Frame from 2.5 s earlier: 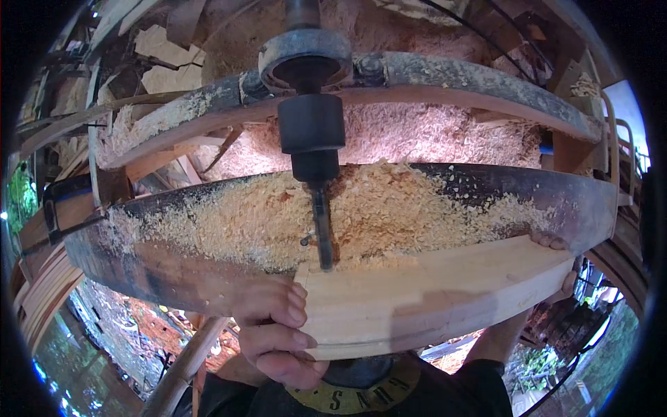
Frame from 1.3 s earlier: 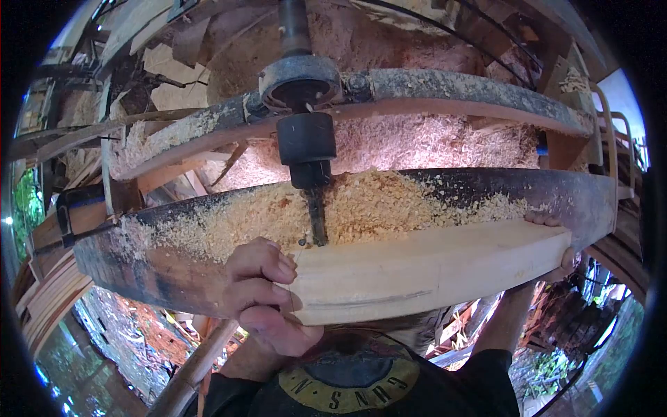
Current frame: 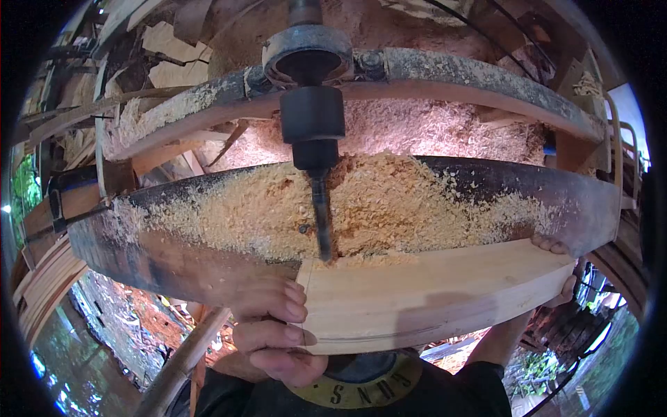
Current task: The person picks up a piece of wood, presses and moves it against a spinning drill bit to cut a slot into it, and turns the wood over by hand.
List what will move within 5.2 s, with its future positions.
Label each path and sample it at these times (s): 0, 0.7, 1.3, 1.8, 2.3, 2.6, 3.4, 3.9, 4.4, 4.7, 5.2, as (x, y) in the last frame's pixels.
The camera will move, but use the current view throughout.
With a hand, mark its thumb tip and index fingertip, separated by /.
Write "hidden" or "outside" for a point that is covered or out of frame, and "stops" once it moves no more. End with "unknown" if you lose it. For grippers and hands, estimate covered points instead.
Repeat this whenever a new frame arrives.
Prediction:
pale wooden board: (443, 295) (455, 282) (448, 282) (401, 293) (367, 297) (415, 293) (410, 285) (366, 293) (399, 284) (419, 278) (429, 276)
left hand: (263, 370)/(291, 333) (273, 363)/(303, 323) (249, 355)/(283, 316) (195, 359)/(232, 318) (146, 344)/(186, 310) (208, 348)/(244, 313) (190, 350)/(241, 306) (143, 347)/(184, 304) (179, 345)/(223, 293) (225, 339)/(254, 288) (270, 320)/(291, 292)

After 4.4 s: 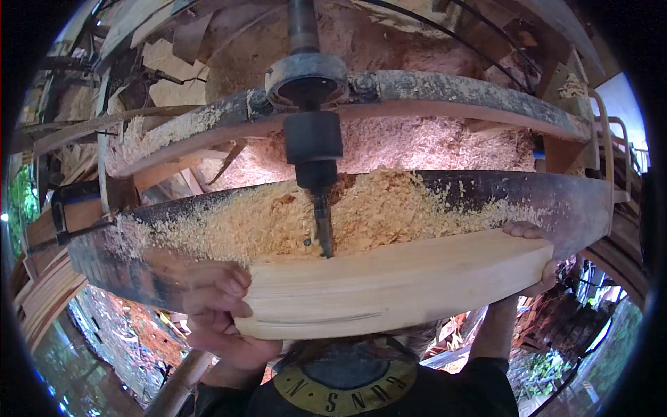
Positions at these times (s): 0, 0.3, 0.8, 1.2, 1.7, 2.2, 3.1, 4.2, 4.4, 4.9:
pale wooden board: (396, 287) (414, 281) (424, 280) (441, 280) (412, 284) (351, 291) (439, 277) (366, 289) (382, 290) (435, 279)
left hand: (197, 350)/(236, 301) (243, 341)/(265, 295) (283, 322)/(299, 298) (320, 318)/(318, 309) (261, 340)/(276, 309) (163, 343)/(209, 301) (282, 337)/(306, 293) (145, 332)/(187, 287) (153, 336)/(194, 288) (267, 352)/(287, 295)
right hand: (555, 267)/(529, 234) (562, 266)/(540, 233) (569, 260)/(546, 229) (568, 261)/(550, 231) (562, 264)/(541, 233) (544, 273)/(517, 234) (571, 261)/(553, 231) (547, 269)/(520, 232) (546, 260)/(520, 228) (565, 253)/(547, 224)

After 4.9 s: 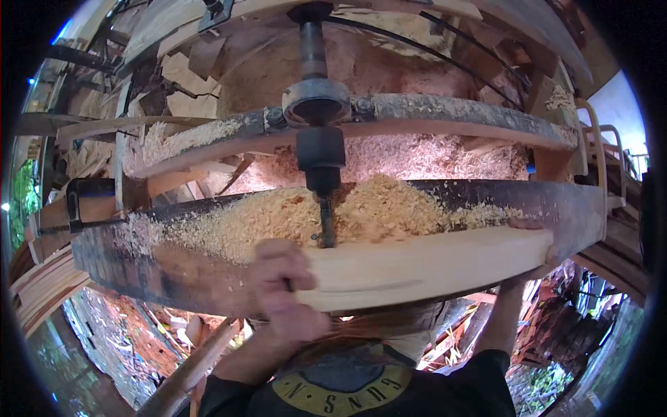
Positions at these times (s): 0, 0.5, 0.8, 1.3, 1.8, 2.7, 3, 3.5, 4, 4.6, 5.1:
pale wooden board: (425, 268) (439, 261) (421, 252) (371, 257) (424, 258) (367, 264) (418, 259) (416, 260) (376, 265) (445, 257) (396, 262)
left hand: (280, 315)/(298, 271) (311, 304)/(325, 276) (263, 311)/(282, 272) (159, 287)/(193, 269) (267, 295)/(286, 262) (179, 284)/(203, 263) (275, 289)/(287, 267) (287, 287)/(293, 264) (196, 285)/(216, 265) (348, 280)/(339, 260) (241, 284)/(249, 264)
right hand: (552, 250)/(532, 225) (558, 247)/(541, 228) (553, 238)/(534, 224) (525, 244)/(502, 227) (551, 237)/(531, 222) (525, 244)/(501, 229) (545, 239)/(525, 224) (545, 240)/(523, 226) (526, 244)/(500, 226) (558, 236)/(539, 221) (538, 241)/(513, 228)

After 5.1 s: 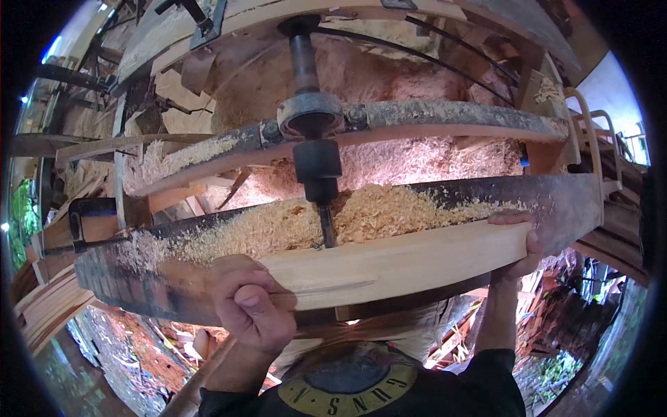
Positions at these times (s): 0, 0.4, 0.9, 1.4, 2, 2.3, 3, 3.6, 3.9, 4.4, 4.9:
pale wooden board: (396, 265) (365, 271) (447, 263) (397, 269) (383, 330) (378, 372) (339, 336) (337, 338) (338, 335) (345, 304) (349, 303)
left hand: (252, 295)/(257, 276) (199, 297)/(218, 277) (345, 287)/(338, 268) (246, 290)/(261, 276) (230, 359)/(242, 345) (239, 350)/(241, 339) (247, 352)/(232, 345) (284, 361)/(260, 348) (265, 348)/(262, 348) (240, 338)/(228, 323) (261, 322)/(260, 318)
right hand: (534, 234)/(508, 224) (519, 235)/(494, 222) (556, 239)/(538, 224) (539, 234)/(515, 222) (530, 292)/(509, 277) (526, 367)/(513, 342) (475, 327)/(471, 288) (459, 310)/(463, 287) (459, 305)/(463, 284) stops

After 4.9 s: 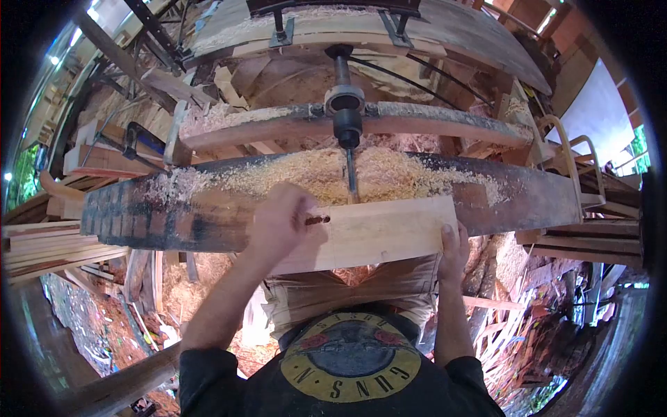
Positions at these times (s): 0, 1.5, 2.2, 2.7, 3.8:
pale wooden board: (360, 235) (355, 235) (352, 236) (361, 242) (484, 163)
left hand: (299, 208)/(302, 197) (235, 226)/(240, 207) (259, 235)/(239, 211) (273, 262)/(261, 244) (358, 306)/(364, 291)
right hand: (447, 226)/(450, 218) (447, 226)/(449, 219) (447, 228)/(448, 221) (456, 246)/(440, 231) (497, 227)/(499, 209)

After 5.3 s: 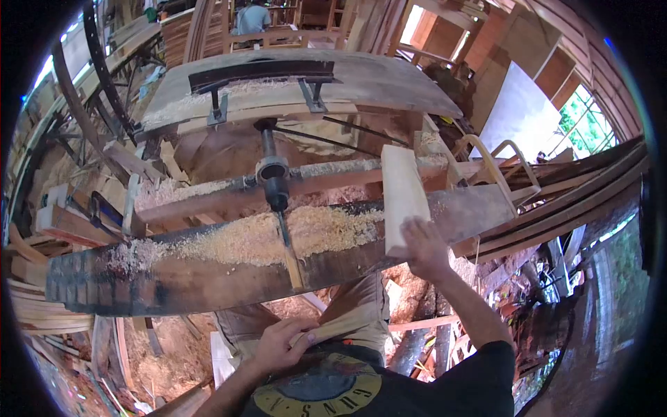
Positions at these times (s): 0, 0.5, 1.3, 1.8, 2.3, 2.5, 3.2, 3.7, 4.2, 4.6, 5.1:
pale wooden board: (405, 198) (400, 198) (402, 194) (452, 196) (377, 224) (321, 262) (286, 294) (294, 272) (291, 272) (293, 272) (299, 272)
left hand: (314, 338)/(314, 326) (314, 337)/(315, 326) (312, 338)/(313, 326) (316, 339)/(316, 327) (270, 272)/(276, 243) (240, 281)/(246, 257) (234, 321)/(209, 298) (229, 293)/(208, 278) (225, 291)/(207, 278) (212, 296)/(196, 282) outside
right hand: (406, 250)/(411, 222) (404, 254)/(404, 227) (401, 247)/(409, 221) (475, 233)/(488, 225) (478, 297)/(471, 266) (443, 298)/(430, 266) (401, 266)/(373, 276) (409, 248)/(389, 246) (396, 256)/(382, 249) stops

